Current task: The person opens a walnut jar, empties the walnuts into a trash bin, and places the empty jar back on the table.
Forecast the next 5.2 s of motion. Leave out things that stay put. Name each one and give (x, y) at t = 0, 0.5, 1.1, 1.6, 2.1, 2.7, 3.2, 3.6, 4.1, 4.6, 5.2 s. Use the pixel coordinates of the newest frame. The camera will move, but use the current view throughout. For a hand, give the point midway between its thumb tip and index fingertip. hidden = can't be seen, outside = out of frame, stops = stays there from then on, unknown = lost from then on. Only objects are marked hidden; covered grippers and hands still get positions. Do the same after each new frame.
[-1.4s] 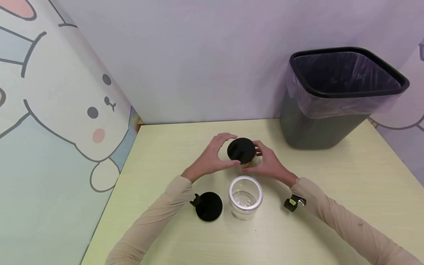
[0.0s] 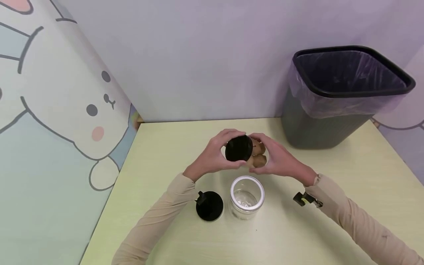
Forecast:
left hand: (246, 149) (244, 141) (246, 152) (248, 153) (250, 148) (247, 159) (250, 156) (251, 151) (250, 159) (249, 160) (251, 152)
right hand: (250, 155) (251, 153) (253, 154) (254, 156) (253, 157) (255, 158) stops

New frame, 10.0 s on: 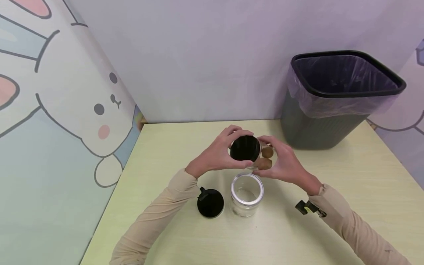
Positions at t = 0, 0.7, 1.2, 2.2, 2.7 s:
round black lid: (245, 149) (244, 148) (243, 148) (234, 147) (231, 148)
left hand: (253, 150) (249, 155) (251, 152) (242, 150) (240, 150)

